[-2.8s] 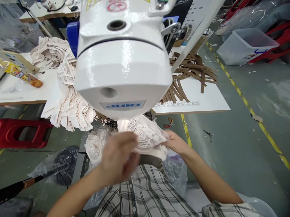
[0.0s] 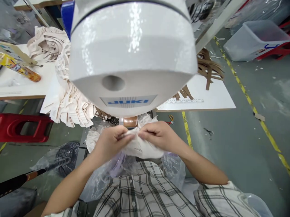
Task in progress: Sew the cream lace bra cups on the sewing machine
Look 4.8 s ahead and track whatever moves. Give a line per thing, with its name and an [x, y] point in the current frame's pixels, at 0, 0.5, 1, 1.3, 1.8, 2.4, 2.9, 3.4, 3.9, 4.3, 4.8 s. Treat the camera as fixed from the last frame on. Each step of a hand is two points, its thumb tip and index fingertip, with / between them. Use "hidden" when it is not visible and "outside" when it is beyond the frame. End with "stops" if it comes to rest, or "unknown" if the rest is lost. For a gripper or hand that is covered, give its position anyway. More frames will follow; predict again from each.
cream lace bra: [136, 143] [130, 128] [136, 129] [135, 130] [129, 134] [144, 130] [144, 130] [144, 130] hidden hidden hidden
cream lace bra: hidden hidden hidden hidden hidden [97, 144] [123, 159] [137, 158] [132, 131] [130, 131] [134, 129]
left hand: [135, 136]/[130, 138] [119, 118]/[111, 123] [116, 129]/[108, 118] [135, 145]/[122, 129] [110, 139]/[114, 130] [89, 151]/[88, 158] [111, 146]/[113, 147] [143, 145]/[132, 153] [119, 119]/[112, 125] [117, 119]/[111, 125] [118, 117]/[114, 120]
right hand: [137, 135]/[141, 143] [132, 116]/[146, 121] [140, 118]/[146, 124] [146, 121]/[150, 127] [156, 125]/[153, 127] [129, 139]/[130, 130] [122, 175]/[137, 168] [143, 152]/[146, 145] [132, 116]/[143, 122] [137, 132]/[132, 125] [147, 136]/[145, 138]

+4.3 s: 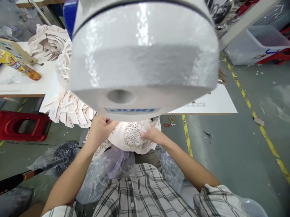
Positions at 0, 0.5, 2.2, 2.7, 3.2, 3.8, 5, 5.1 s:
cream lace bra: [130, 134] [134, 131] [130, 129] [130, 128] [131, 127] [137, 153] [130, 132] [132, 131]
left hand: [117, 121]/[111, 127] [118, 120]/[114, 122] [120, 117]/[113, 120] [116, 116]/[112, 119] unknown
right hand: [137, 136]/[132, 127] [147, 140]/[145, 141] [135, 120]/[139, 120] [140, 118]/[140, 115] [155, 118]/[143, 114] [138, 141]/[137, 144] [145, 124]/[151, 129] [147, 125]/[151, 130]

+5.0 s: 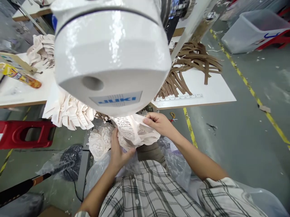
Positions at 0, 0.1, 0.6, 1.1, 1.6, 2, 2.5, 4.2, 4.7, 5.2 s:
cream lace bra: [130, 130] [131, 128] [127, 130] [134, 135] [134, 135] [134, 135] hidden hidden hidden hidden
cream lace bra: hidden hidden hidden hidden [100, 141] [123, 163] [141, 155] [147, 130] [149, 151] [132, 132]
right hand: [142, 119]/[149, 124] [144, 120]/[149, 126] [150, 123]/[152, 129] [149, 126]/[151, 115] [121, 144]/[123, 128] [126, 181]/[141, 171] [146, 151]/[144, 136] [167, 134]/[159, 134] [152, 151]/[142, 141] [135, 125]/[136, 126]

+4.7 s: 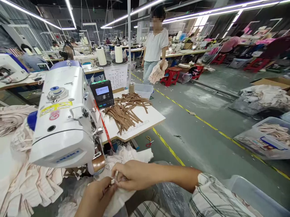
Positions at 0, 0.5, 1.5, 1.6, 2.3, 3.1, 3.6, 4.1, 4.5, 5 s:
cream lace bra: [119, 190] [93, 178] [90, 173] [87, 172] [89, 171] [97, 176] [90, 178] [91, 177] [96, 176] [102, 178]
left hand: [113, 185]/[109, 196] [95, 172]/[89, 184] unknown
right hand: [118, 188]/[110, 182] [102, 168]/[104, 169] [100, 163]/[103, 159] [99, 163]/[104, 159] [109, 154]/[108, 145] [112, 171]/[118, 172] [98, 163]/[112, 162] [100, 161]/[110, 161] [110, 161]/[119, 163] [114, 161]/[117, 165]

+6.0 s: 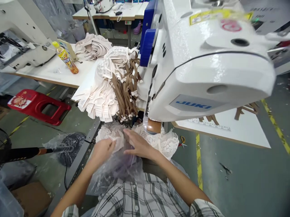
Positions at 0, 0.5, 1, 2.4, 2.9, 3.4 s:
cream lace bra: [113, 137] [154, 165] [157, 153] [160, 136] [172, 147] [169, 149]
left hand: [114, 140]/[109, 149] [144, 148]/[141, 153] [162, 140]/[151, 145] [145, 118]/[141, 121] [185, 184]/[198, 164] [162, 139]/[149, 143]
right hand: [123, 154]/[123, 138] [156, 170]/[169, 176] [166, 139]/[166, 146] [173, 145]/[168, 146] [179, 176]/[173, 178] [171, 142]/[168, 145]

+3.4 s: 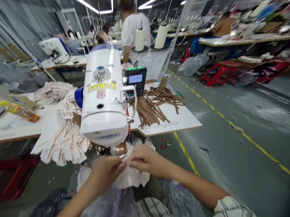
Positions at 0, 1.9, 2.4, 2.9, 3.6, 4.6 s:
cream lace bra: [131, 169] [122, 153] [128, 157] [122, 158] [123, 157] [125, 162]
left hand: [124, 161]/[116, 171] [111, 139]/[108, 139] [109, 157]/[108, 149] [114, 146]/[109, 153] [107, 145]/[105, 146] [101, 172]/[104, 160]
right hand: [128, 162]/[131, 165] [139, 147]/[134, 144] [143, 148]/[142, 148] [123, 147]/[132, 152] [127, 144]/[135, 148] [148, 150]/[151, 156]

